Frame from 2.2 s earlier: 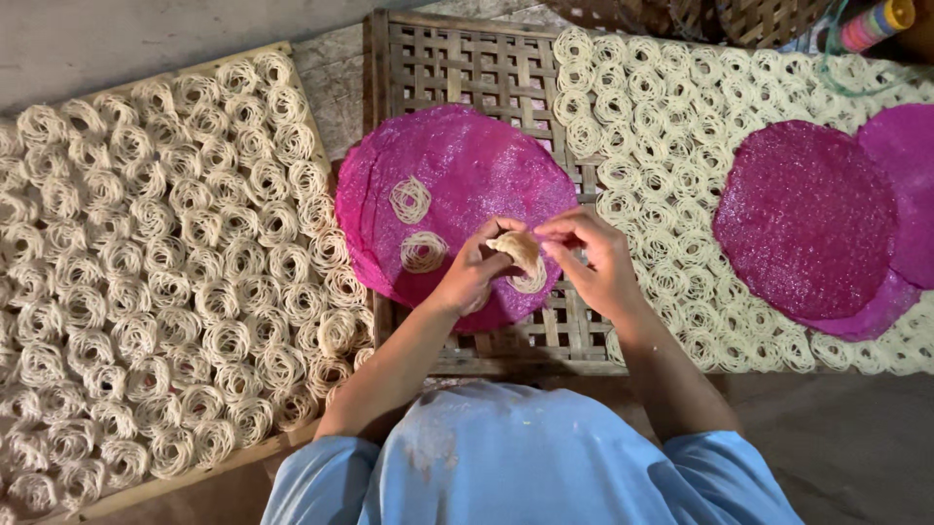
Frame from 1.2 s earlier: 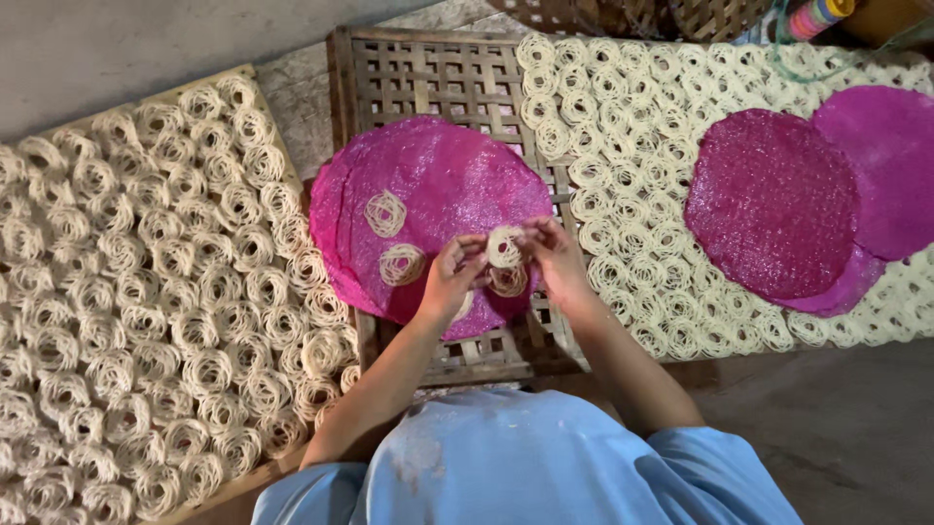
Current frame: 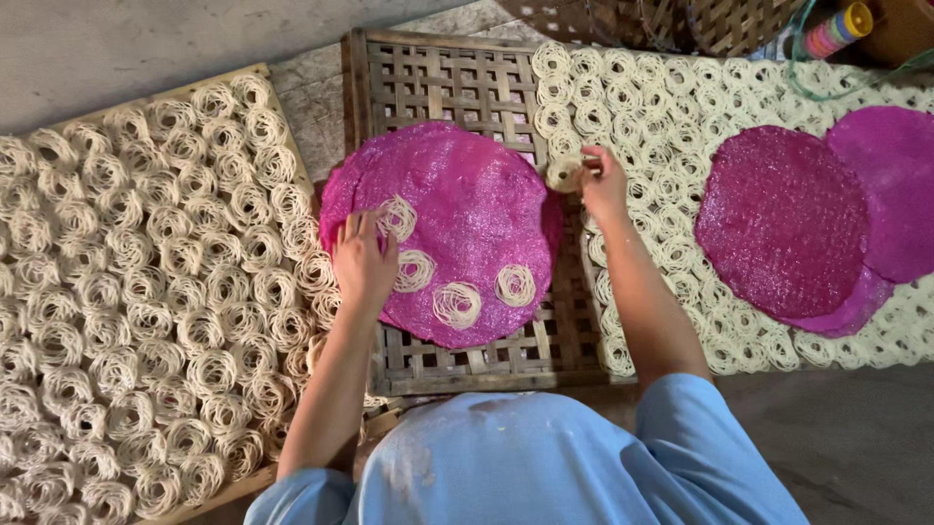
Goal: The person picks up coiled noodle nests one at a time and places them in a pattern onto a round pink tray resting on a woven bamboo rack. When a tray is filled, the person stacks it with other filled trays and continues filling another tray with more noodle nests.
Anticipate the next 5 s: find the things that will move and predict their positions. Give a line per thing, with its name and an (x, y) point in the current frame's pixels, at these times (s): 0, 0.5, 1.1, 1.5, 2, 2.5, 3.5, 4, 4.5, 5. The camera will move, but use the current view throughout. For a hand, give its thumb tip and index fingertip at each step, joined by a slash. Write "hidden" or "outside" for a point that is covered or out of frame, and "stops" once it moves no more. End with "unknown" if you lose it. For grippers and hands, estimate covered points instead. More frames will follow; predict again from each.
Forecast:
round pink mesh sheet: (444, 230) (444, 230) (454, 236) (449, 232) (454, 231) (444, 232) (422, 225) stops
coiled noodle nest: (394, 219) (401, 214) (482, 243) (478, 244) (595, 205) (569, 207) stops
coiled noodle nest: (515, 284) (515, 284) (515, 284) (515, 284) (515, 284) (515, 284) (524, 292) (568, 240) stops
coiled noodle nest: (457, 305) (457, 305) (457, 305) (457, 305) (457, 305) (457, 305) (457, 305) (432, 306) (434, 307) (579, 290)
coiled noodle nest: (412, 270) (412, 270) (412, 270) (412, 270) (412, 270) (412, 270) (412, 270) (412, 270) (412, 270) (379, 267)
left hand: (390, 234)/(379, 214) (397, 216)/(391, 206) (454, 254)/(432, 218) (389, 233)/(349, 203) (384, 239)/(364, 230) (353, 237)/(344, 237) (523, 285)/(520, 266) (433, 291)/(430, 263) (444, 286)/(439, 274) (393, 255)/(370, 221)
right hand: (580, 171)/(577, 150) (530, 203)/(532, 186) (536, 227)/(529, 223) (484, 234)/(491, 222) (597, 195)/(599, 186) (579, 200)/(577, 183) (545, 279)/(529, 286) (572, 222)/(574, 205) (541, 256)/(541, 248) (577, 258)/(571, 254)

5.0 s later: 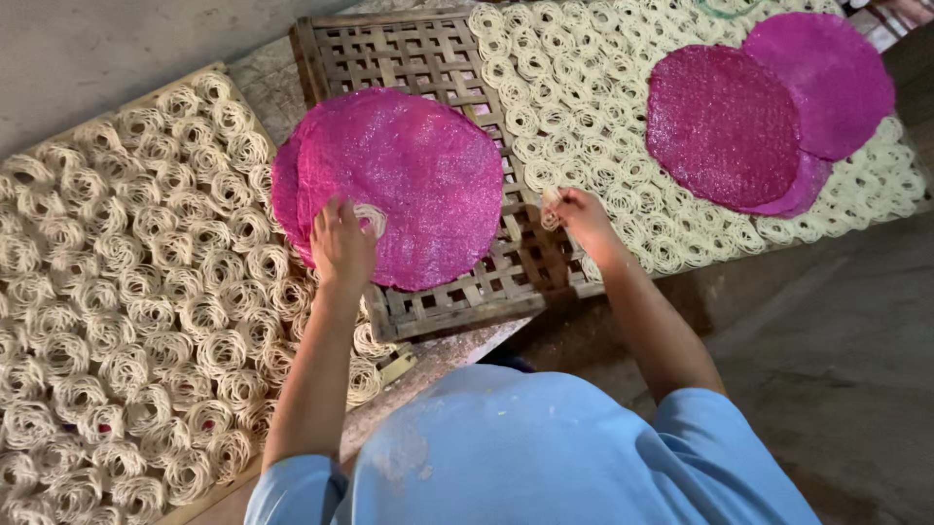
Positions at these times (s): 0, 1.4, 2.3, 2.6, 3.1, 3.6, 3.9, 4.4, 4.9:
round pink mesh sheet: (397, 187) (397, 187) (442, 184) (617, 130) (702, 135) stops
coiled noodle nest: (365, 222) (560, 236) stops
coiled noodle nest: hidden hidden hidden (450, 208) (450, 208) (464, 220) (510, 274) (565, 273) (568, 269)
left hand: (375, 227)/(347, 198) (461, 274)/(457, 244) (506, 251)/(509, 230) (480, 237)/(471, 217) (434, 210)/(433, 191) (464, 229)/(469, 214) (507, 293)/(504, 259) (467, 287)/(471, 267) (437, 287)/(438, 267)
right hand: (549, 199)/(542, 197) (559, 243)/(563, 218) (517, 181)/(506, 167) (686, 130)/(691, 111) (730, 170)/(739, 163) (502, 236)/(484, 243) (516, 275)/(507, 272) (572, 276)/(572, 264) (581, 265)/(589, 243)

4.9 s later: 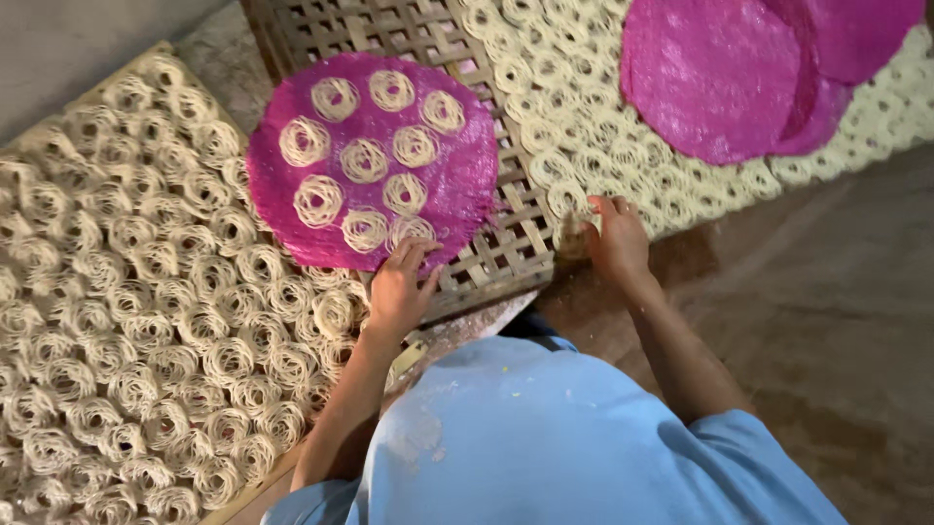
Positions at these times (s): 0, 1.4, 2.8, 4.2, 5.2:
coiled noodle nest: (442, 112) (445, 66) hidden outside outside
coiled noodle nest: (391, 90) (391, 90) outside hidden outside
coiled noodle nest: (334, 98) (334, 98) (340, 111) outside outside
coiled noodle nest: (305, 141) (305, 141) (305, 141) (305, 141) (359, 57)
left hand: (439, 268)/(437, 247) (401, 141)/(394, 124) (343, 117)/(320, 105) (300, 175)/(282, 170) (349, 117)/(329, 99)
right hand: (586, 226)/(592, 202) (452, 54)/(447, 54) outside outside (365, 44)/(358, 48)

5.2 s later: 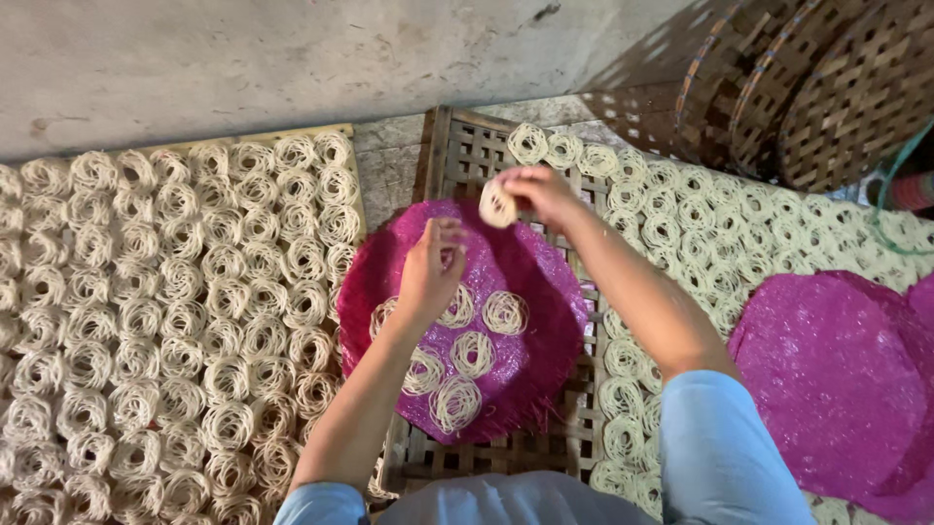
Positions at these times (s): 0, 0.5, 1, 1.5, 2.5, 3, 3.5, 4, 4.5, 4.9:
coiled noodle nest: (498, 203) (491, 134) stops
coiled noodle nest: (455, 305) (455, 305) (455, 305) (500, 308) (455, 132) stops
coiled noodle nest: (387, 319) (387, 319) (387, 319) (387, 319) (399, 323) (548, 249) (585, 188) (592, 190) stops
left hand: (461, 248)/(453, 225) (442, 269)/(437, 246) (440, 313)/(437, 294) (507, 326)/(499, 289) (397, 324)/(391, 315) (499, 296)/(496, 277) (478, 301)/(476, 286) (484, 307)/(483, 288) (474, 309)/(474, 291) (471, 309)/(471, 292)
right hand: (507, 187)/(499, 185) (499, 116)/(495, 99) (499, 289)/(491, 275) (505, 285)/(493, 295) (466, 158)/(466, 140) (548, 246)/(541, 237) (583, 185)/(590, 160) (481, 136)/(475, 116) (459, 130)/(460, 120) (456, 125)/(456, 114)

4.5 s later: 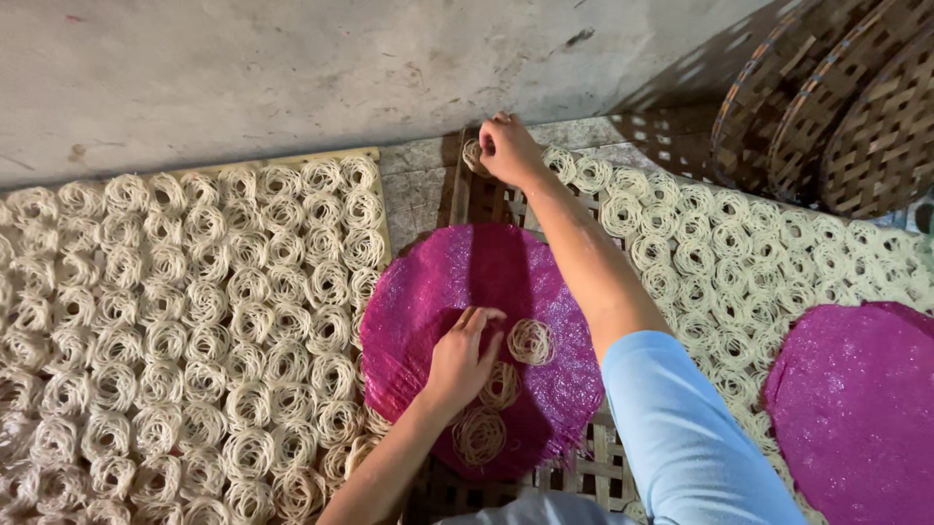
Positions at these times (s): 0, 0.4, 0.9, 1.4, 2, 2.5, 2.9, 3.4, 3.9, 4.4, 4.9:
coiled noodle nest: (530, 341) (530, 341) (530, 341) (555, 343) (606, 241) stops
coiled noodle nest: (498, 384) (498, 384) (498, 384) (498, 384) (498, 384) (497, 381) (572, 358) (611, 270) (617, 276) stops
coiled noodle nest: (443, 402) (443, 402) (443, 402) (443, 402) (443, 402) (443, 402) (443, 402) (443, 402) (449, 400) (552, 398) (639, 308)
coiled noodle nest: (479, 435) (479, 435) (479, 435) (479, 435) (479, 435) (479, 435) (479, 435) (479, 435) (479, 435) (489, 426) (502, 395)
left hand: (497, 335)/(497, 317) (495, 335)/(495, 317) (500, 338)/(501, 319) (548, 345)/(542, 313) (486, 375)/(483, 345) (484, 372)/(481, 356) (534, 366)/(533, 347) (434, 360)/(422, 333) (433, 375)/(427, 358) (468, 415)/(452, 381) (456, 415)/(446, 381)
right hand: (483, 150)/(484, 141) (481, 146)/(480, 134) (507, 219)/(511, 209) (573, 342)/(560, 346) (605, 224)/(606, 213) (612, 250)/(629, 233) (580, 338)/(567, 331) (613, 265)/(617, 242) (595, 305)/(599, 288) (564, 372)/(548, 367) (635, 296)/(634, 281)

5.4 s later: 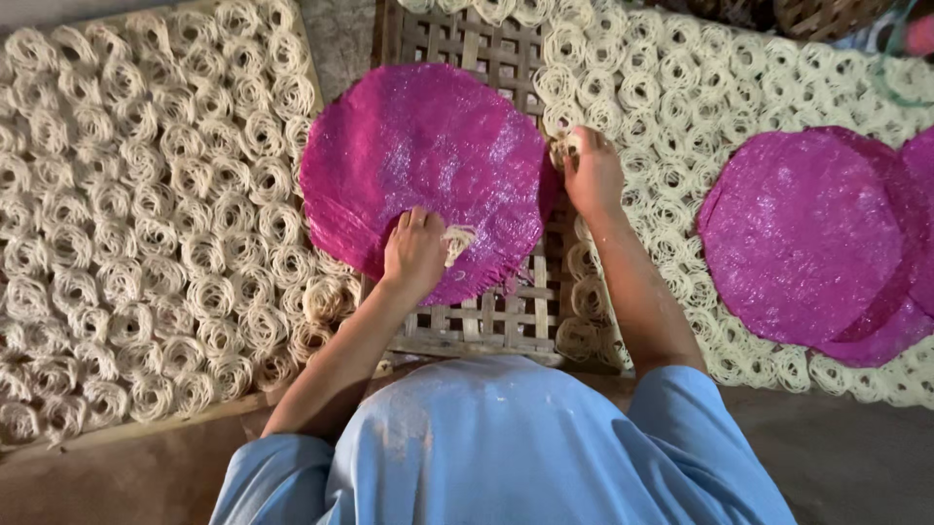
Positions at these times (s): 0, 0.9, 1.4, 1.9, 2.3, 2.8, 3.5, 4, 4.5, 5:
round pink mesh sheet with frayed edge: (426, 184) (426, 184) (426, 184) (424, 183) (398, 158) (355, 230) stops
coiled noodle nest: (566, 150) (558, 151) (558, 156) (558, 156) (558, 156) (558, 156) (553, 153) (554, 154) (546, 171) (544, 173)
coiled noodle nest: (455, 244) (453, 247) (534, 217) (591, 184) (616, 172) (543, 200) stops
left hand: (442, 242)/(435, 226) (454, 242)/(450, 209) (434, 240)/(427, 208) (390, 291)/(395, 270) (348, 203)/(347, 194) (300, 307)/(290, 272) (429, 264)/(430, 236) (524, 186)/(516, 157) (537, 185)/(548, 172) (538, 172)/(543, 166)
right hand: (569, 159)/(579, 132) (573, 152)/(577, 124) (533, 210)/(534, 214) (601, 182)/(602, 177) (634, 170)/(639, 171) (559, 223)/(540, 205) (556, 152)/(567, 141) (555, 158)/(560, 151) (566, 174)/(560, 161) (562, 179)/(562, 161)

